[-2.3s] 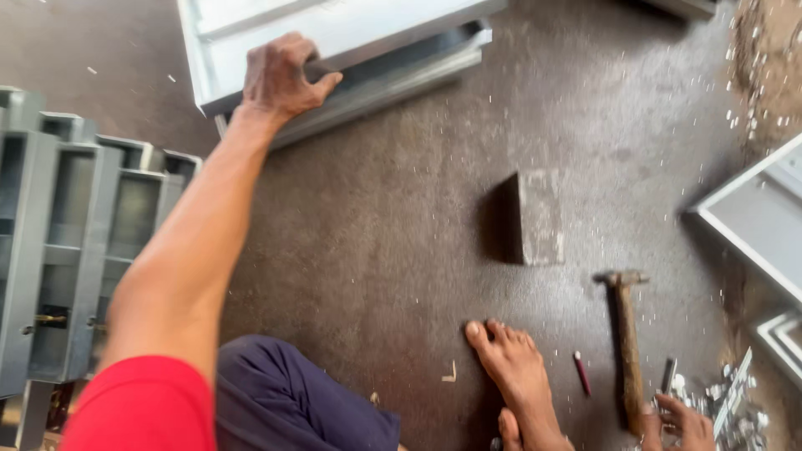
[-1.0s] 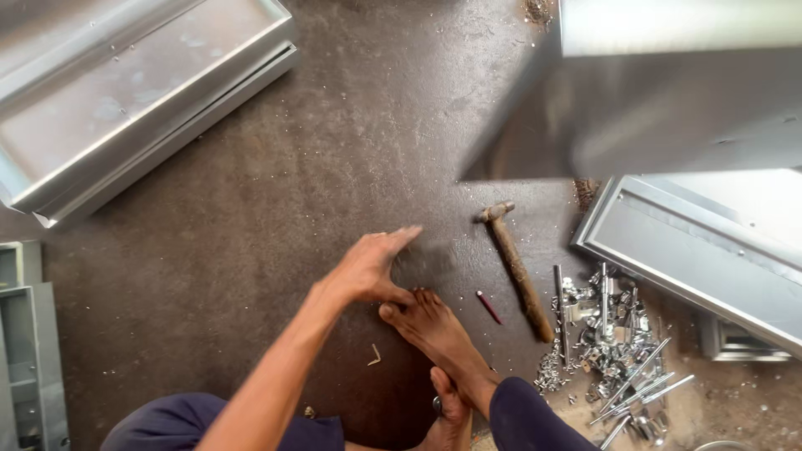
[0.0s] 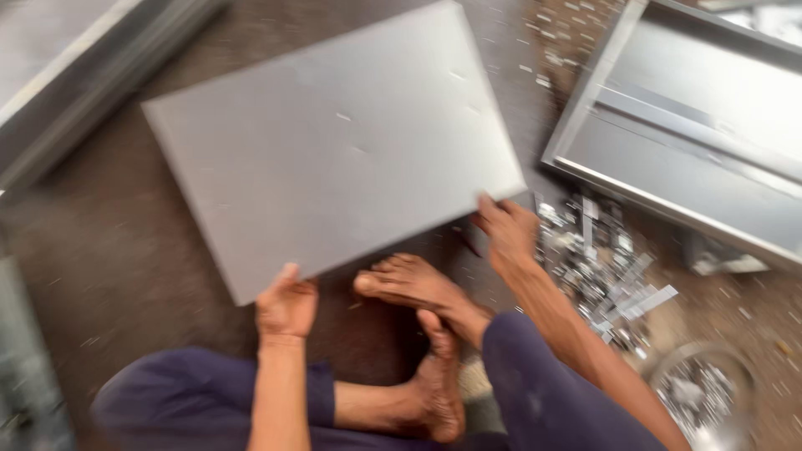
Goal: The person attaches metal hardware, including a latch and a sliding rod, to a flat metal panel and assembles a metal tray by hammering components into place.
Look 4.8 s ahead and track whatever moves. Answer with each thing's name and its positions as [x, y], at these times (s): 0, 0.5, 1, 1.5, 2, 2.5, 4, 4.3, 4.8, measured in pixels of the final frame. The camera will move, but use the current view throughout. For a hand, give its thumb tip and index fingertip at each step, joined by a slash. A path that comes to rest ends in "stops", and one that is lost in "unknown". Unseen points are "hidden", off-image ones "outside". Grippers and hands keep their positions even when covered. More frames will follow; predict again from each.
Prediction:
flat metal panel: [336, 150] [328, 147] [358, 150] [358, 150] [358, 150] [358, 150] [358, 150] [343, 152] [319, 175]
wooden-handled hammer: [492, 219] [492, 219] [492, 219] [492, 219] [555, 266] [538, 270] [532, 305] stops
small metal latch staple: hidden hidden [555, 252] [492, 228] [505, 219] [512, 218] [422, 204] stops
left hand: [293, 265]/[283, 246] [281, 247]/[279, 229] [540, 231]/[535, 243] [500, 237]/[502, 212] [506, 215]/[509, 212] [508, 220]/[513, 212] [328, 205]/[304, 175] [228, 204]/[200, 214] [293, 220]/[280, 202]
right hand: [485, 197]/[481, 200] [559, 231]/[550, 218] [568, 275]/[565, 263] [520, 237]/[531, 227] [572, 313]/[563, 320] [560, 322]/[550, 332] [510, 182]/[525, 158] [481, 201]/[495, 192] [569, 264]/[563, 246]

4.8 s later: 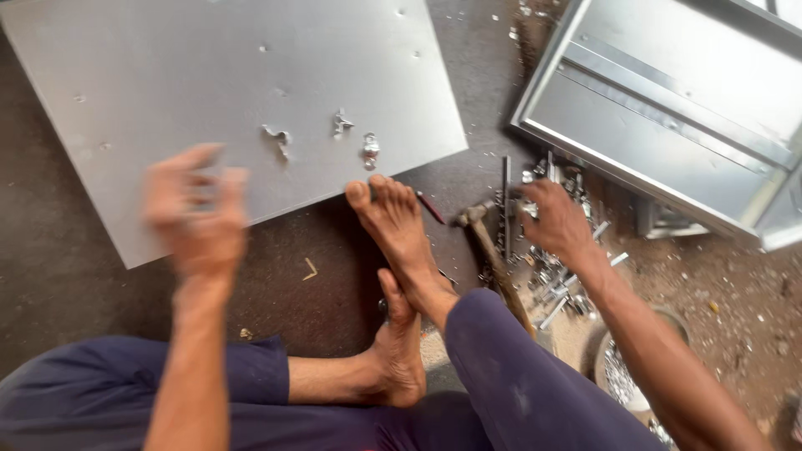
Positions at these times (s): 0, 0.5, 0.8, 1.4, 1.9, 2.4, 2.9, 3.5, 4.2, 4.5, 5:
sliding rod with latch plate: hidden [517, 208] [546, 235] [427, 142] [421, 162] [400, 249] [403, 166] [294, 173] stops
small metal guide bracket: [277, 140] [277, 140] [277, 140] [300, 153] [381, 184] [406, 270] [387, 185] [304, 184] [314, 192] stops
small metal guide bracket: [341, 123] [341, 123] [341, 123] [341, 123] [341, 123] [375, 171] [412, 141] [304, 141] [280, 158] stops
small metal latch staple: [370, 150] [370, 150] [370, 150] [370, 150] [370, 150] [360, 150] [350, 151] hidden hidden hidden hidden
left hand: [222, 175]/[202, 153] [74, 318]/[96, 275] outside [297, 167]/[290, 147] [354, 177]/[353, 158] [359, 169]/[375, 163] [342, 153]/[339, 143] [266, 236]/[257, 224] [295, 207]/[287, 197] stops
right hand: [528, 212]/[522, 194] [346, 211]/[371, 220] [344, 208]/[368, 213] [428, 173]/[412, 168] [446, 192]/[426, 191] [433, 239]/[425, 244] [437, 187]/[415, 191] [337, 175]/[328, 165] [337, 188]/[321, 164] [338, 185]/[322, 164] [345, 179]/[321, 163]

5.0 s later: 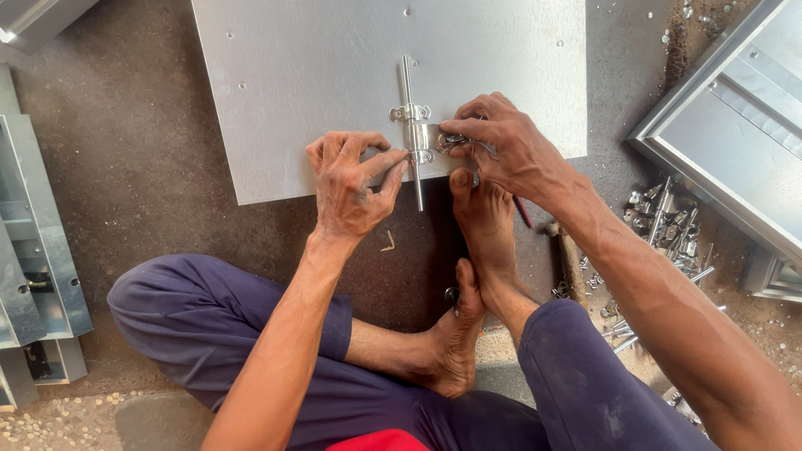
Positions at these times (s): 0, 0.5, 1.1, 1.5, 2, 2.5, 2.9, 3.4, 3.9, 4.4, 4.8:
red marking pen: [524, 214] [524, 214] [524, 214] [528, 209] [453, 166] [440, 166] [418, 167] [461, 103] [433, 73] [410, 77] [439, 83]
small metal guide bracket: [410, 114] [410, 114] [410, 80] [411, 81] [406, 79] stops
left hand: [404, 168]/[402, 158] [403, 161]/[400, 152] [409, 82]/[386, 52] [422, 157]/[405, 56] [417, 153]/[405, 54] stops
right hand: [461, 151]/[443, 129] [458, 155]/[443, 132] [461, 159]/[450, 134] [538, 223]/[541, 202] [449, 165]/[448, 150] [430, 166]/[428, 152] [413, 168]/[409, 154] [436, 104]/[434, 99] [431, 77]/[429, 71] [409, 84]/[403, 73] [439, 78]/[435, 68]

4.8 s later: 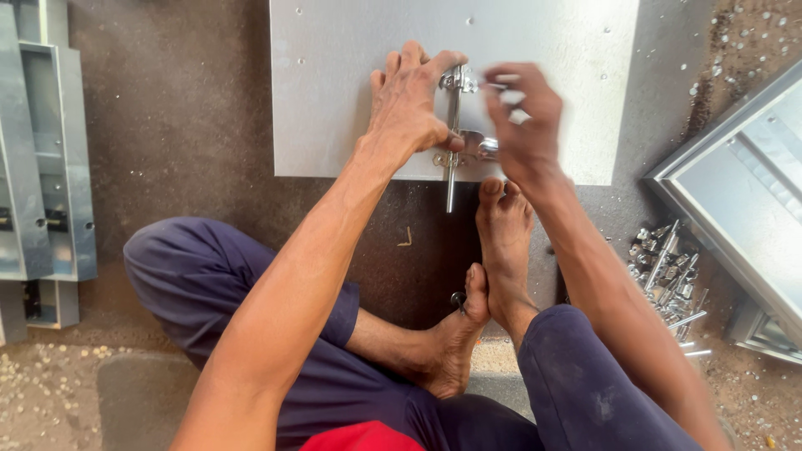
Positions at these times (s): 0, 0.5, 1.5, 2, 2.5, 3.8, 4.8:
flat metal panel: [449, 78] [449, 78] [449, 78] [449, 78] [449, 78] [488, 83] [477, 110]
red marking pen: [499, 86] [528, 163] [510, 161] [515, 148] [557, 214] [537, 202] [537, 202]
sliding rod with latch plate: [455, 138] [464, 137] [432, 220] stops
small metal guide bracket: [459, 81] [421, 211] stops
small metal latch staple: hidden hidden [484, 146] [486, 149] [565, 190] stops
left hand: [456, 150]/[461, 58] [465, 145]/[447, 69] [485, 165]/[483, 138] [483, 163]/[483, 138] [467, 130]/[461, 72] [399, 121]/[402, 139] [456, 281]/[442, 281]
right hand: [496, 82]/[495, 72] [542, 145]/[520, 153] [506, 167]/[506, 154] [507, 152]/[505, 141] [558, 224]/[576, 204] [648, 131]/[652, 153] [474, 204]/[474, 175]

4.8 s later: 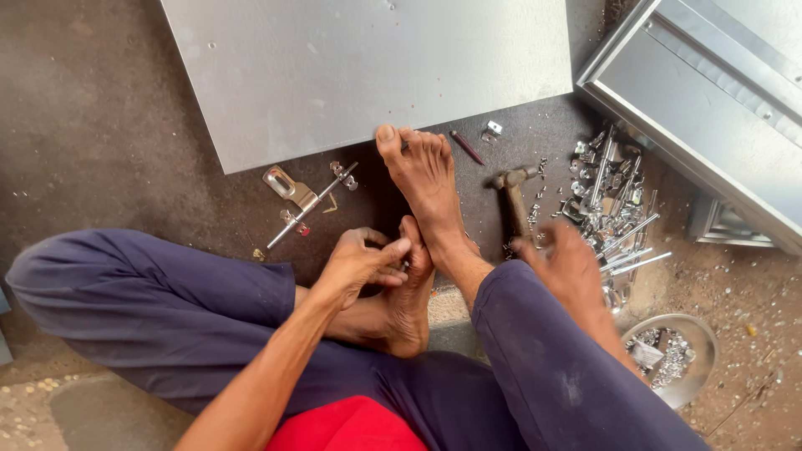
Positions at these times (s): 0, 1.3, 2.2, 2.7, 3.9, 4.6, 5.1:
flat metal panel: [373, 60] [373, 60] [373, 60] [373, 60] [373, 60] [373, 60] [371, 38]
wooden-handled hammer: [516, 210] [580, 125] [496, 137] [535, 129] [568, 140] [530, 139] [608, 46]
round-headed steel punch: [403, 264] [385, 81] [417, 78] [419, 41] [456, 57] [461, 75] [168, 88]
left hand: [402, 243]/[392, 246] [392, 97]/[392, 84] [423, 89]/[426, 72] [425, 63]/[432, 52] [459, 77]/[463, 65] [457, 81]/[460, 77] [191, 86]/[185, 71]
right hand: [399, 159]/[384, 127] [557, 218]/[550, 196] [520, 199]/[520, 178] [546, 216]/[545, 190] [578, 225]/[575, 196] [565, 208]/[557, 190] [562, 107]/[587, 107]

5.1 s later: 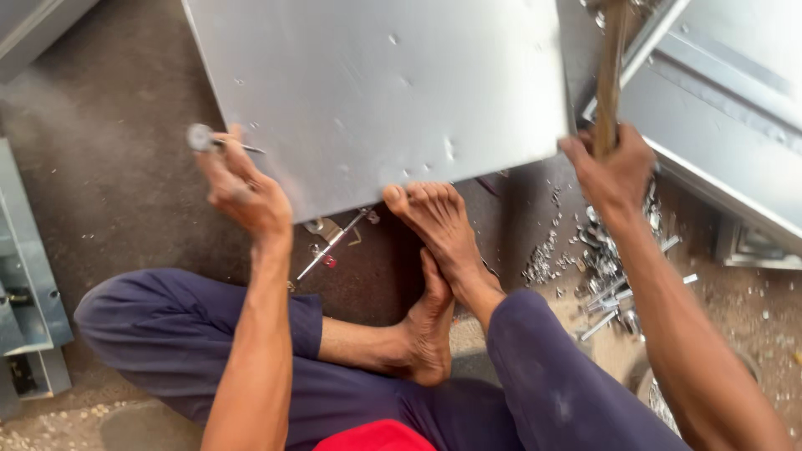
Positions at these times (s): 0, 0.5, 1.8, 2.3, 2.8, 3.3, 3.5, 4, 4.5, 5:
wooden-handled hammer: [609, 75] [421, 142] [511, 94] [491, 112] [532, 255] [533, 262] stops
sliding rod with latch plate: [331, 243] [331, 243] [331, 243] [331, 243] [331, 243] [331, 243] [351, 244] [357, 239] [335, 232] [335, 232]
small metal guide bracket: [323, 256] [323, 256] [323, 256] [323, 256] [323, 256] [323, 256] [327, 257] [336, 261] [264, 285] [424, 193]
round-headed steel punch: [204, 140] [317, 39] [398, 41] [427, 63] [375, 219] hidden hidden hidden hidden hidden
left hand: [224, 138]/[218, 125] [343, 62]/[341, 49] [402, 64]/[408, 53] [422, 77]/[421, 66] [383, 201]/[385, 192] [325, 218]/[306, 199] [349, 250]/[311, 201] [342, 262]/[333, 239] [273, 279]/[259, 253] [423, 216]/[422, 200]
right hand: [569, 133]/[593, 131] [463, 198]/[468, 163] [518, 193]/[511, 178] [529, 195]/[529, 164] [425, 216]/[399, 188] [429, 219]/[425, 199] [578, 197]/[578, 181] [582, 213]/[582, 214] [589, 205]/[591, 200] [525, 210]/[528, 204]

